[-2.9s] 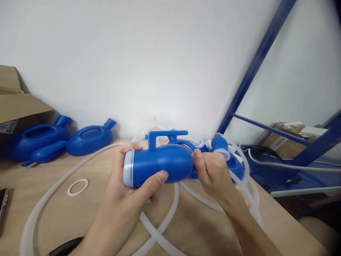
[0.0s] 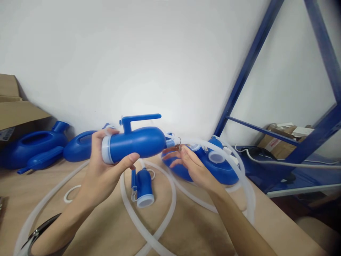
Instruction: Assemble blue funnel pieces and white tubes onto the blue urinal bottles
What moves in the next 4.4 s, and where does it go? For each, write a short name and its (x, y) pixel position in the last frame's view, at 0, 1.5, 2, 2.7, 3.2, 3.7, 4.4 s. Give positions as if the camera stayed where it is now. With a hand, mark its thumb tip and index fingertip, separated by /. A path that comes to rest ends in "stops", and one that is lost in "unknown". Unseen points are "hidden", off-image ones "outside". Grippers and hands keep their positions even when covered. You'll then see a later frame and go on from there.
blue funnel piece with handle and white rim: (134, 144) (144, 149) (145, 149) (87, 120) hidden hidden (159, 153)
long white tube: (218, 149) (220, 149) (219, 149) (196, 139) hidden hidden (88, 147)
blue urinal bottle: (180, 165) (180, 165) (180, 165) (180, 165) (180, 165) (176, 167) (166, 179)
left hand: (138, 153)/(115, 136) (145, 157)/(126, 142) (145, 158)/(125, 141) (109, 130)/(74, 119) unknown
right hand: (179, 145)/(166, 151) (173, 149)/(173, 164) (172, 148)/(171, 162) (183, 162)/(182, 163) (189, 152)/(188, 147) (181, 156)/(185, 150) (172, 154)/(171, 145)

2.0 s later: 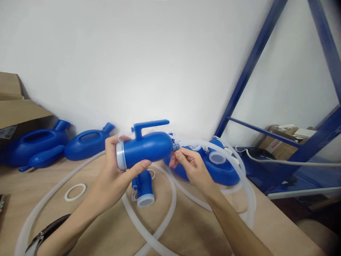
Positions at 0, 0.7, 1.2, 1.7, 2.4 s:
blue funnel piece with handle and white rim: (146, 149) (89, 119) hidden hidden (160, 153)
long white tube: (221, 150) (197, 140) hidden hidden (89, 147)
blue urinal bottle: (180, 168) (180, 168) (180, 168) (178, 167) (170, 180)
left hand: (147, 158)/(126, 141) (111, 129)/(76, 118) unknown
right hand: (174, 149)/(172, 163) (184, 163)/(183, 163) (190, 153)/(189, 148) (182, 156)/(185, 151) (173, 154)/(172, 146)

